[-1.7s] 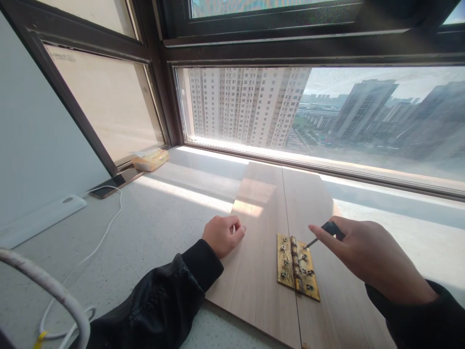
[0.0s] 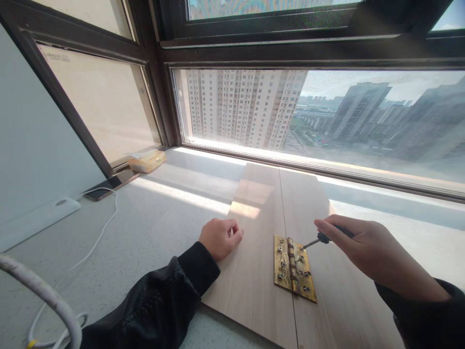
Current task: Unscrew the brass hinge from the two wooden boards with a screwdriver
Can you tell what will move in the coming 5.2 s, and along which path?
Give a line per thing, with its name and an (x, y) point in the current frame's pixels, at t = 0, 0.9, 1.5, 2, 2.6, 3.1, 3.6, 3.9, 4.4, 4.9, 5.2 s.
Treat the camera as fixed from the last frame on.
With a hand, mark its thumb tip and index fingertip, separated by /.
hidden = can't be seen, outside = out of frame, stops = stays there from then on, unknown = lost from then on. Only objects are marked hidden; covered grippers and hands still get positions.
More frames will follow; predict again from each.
right hand: (319, 226)/(321, 236) (308, 233)/(317, 239) (304, 233)/(309, 236) unknown

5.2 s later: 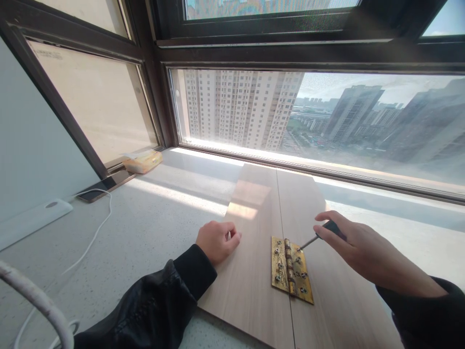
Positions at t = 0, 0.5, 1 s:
right hand: (319, 229)/(319, 228) (308, 236)/(338, 253) (316, 232)/(316, 227)

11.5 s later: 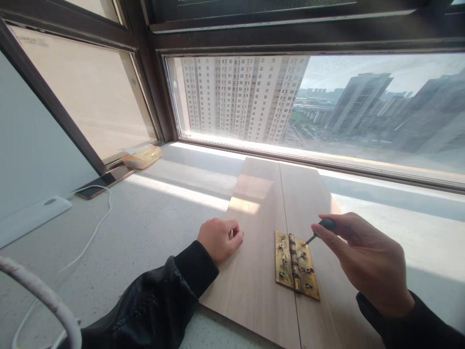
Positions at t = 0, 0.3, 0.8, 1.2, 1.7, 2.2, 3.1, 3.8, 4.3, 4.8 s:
black-handled screwdriver: (321, 231) (322, 231) (319, 231) (323, 235) (324, 231) (321, 234) (343, 233) (323, 245) (326, 250) (338, 243)
small metal screw: (303, 245) (303, 246) (302, 246) (303, 245) (304, 246) (304, 246) (305, 244) (302, 242) (304, 244) (306, 234)
right hand: (318, 231)/(321, 220) (319, 230)/(329, 220) (330, 234)/(316, 213) (325, 235)/(315, 224) (329, 230)/(335, 222) (340, 229)/(315, 217) (323, 225)/(334, 241) (302, 240)/(308, 239) (307, 245)/(311, 247) (317, 239)/(312, 236)

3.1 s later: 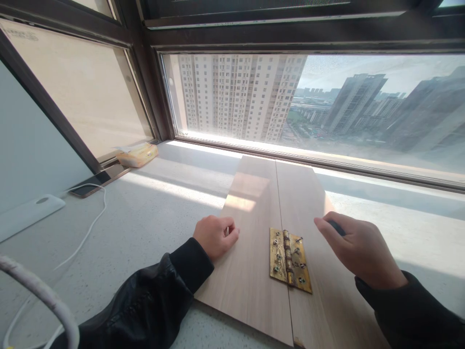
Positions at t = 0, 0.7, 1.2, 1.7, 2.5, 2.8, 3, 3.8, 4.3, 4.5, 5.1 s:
black-handled screwdriver: (335, 228) (316, 241) (319, 245) (330, 238) (336, 231) (343, 229) (349, 226) (315, 237) (316, 245) (320, 242) (319, 241)
small metal screw: (299, 239) (296, 238) (298, 239) (300, 230) (312, 222) stops
left hand: (236, 228)/(229, 236) (236, 229)/(230, 236) (237, 228)/(230, 237) (236, 229)/(231, 236) (236, 229)/(229, 236) (237, 229)/(230, 236) (237, 228)/(230, 236) (237, 228)/(230, 236) (288, 238)/(281, 236) (301, 235)/(295, 230) (308, 245)/(303, 240)
right hand: (316, 221)/(326, 236) (296, 236)/(302, 235) (301, 240)/(305, 243) (310, 234)/(305, 232) (317, 223)/(319, 218) unknown

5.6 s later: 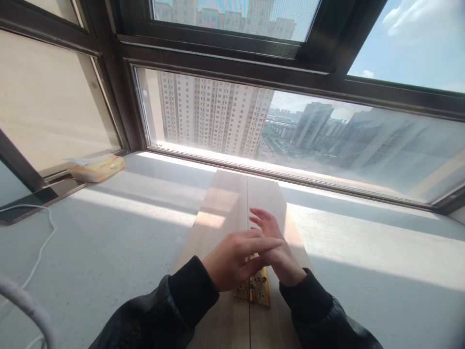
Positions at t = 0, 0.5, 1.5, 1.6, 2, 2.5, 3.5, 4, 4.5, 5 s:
black-handled screwdriver: (266, 255) (261, 254) (245, 241) (243, 242) (240, 241) (254, 257) (256, 256) (260, 256) (259, 260) (268, 264)
left hand: (270, 260)/(283, 247) (265, 257)/(264, 247) (249, 249)/(249, 243) (246, 249)/(247, 242) (244, 248)/(245, 241) (260, 265)/(261, 257) (259, 264)/(260, 256) (263, 263)/(260, 256) (260, 265)/(248, 258) (281, 267)/(253, 261)
right hand: (256, 244)/(256, 212) (299, 245)/(285, 252) (297, 283)/(312, 283) (296, 284)/(310, 278) (288, 287)/(302, 257) stops

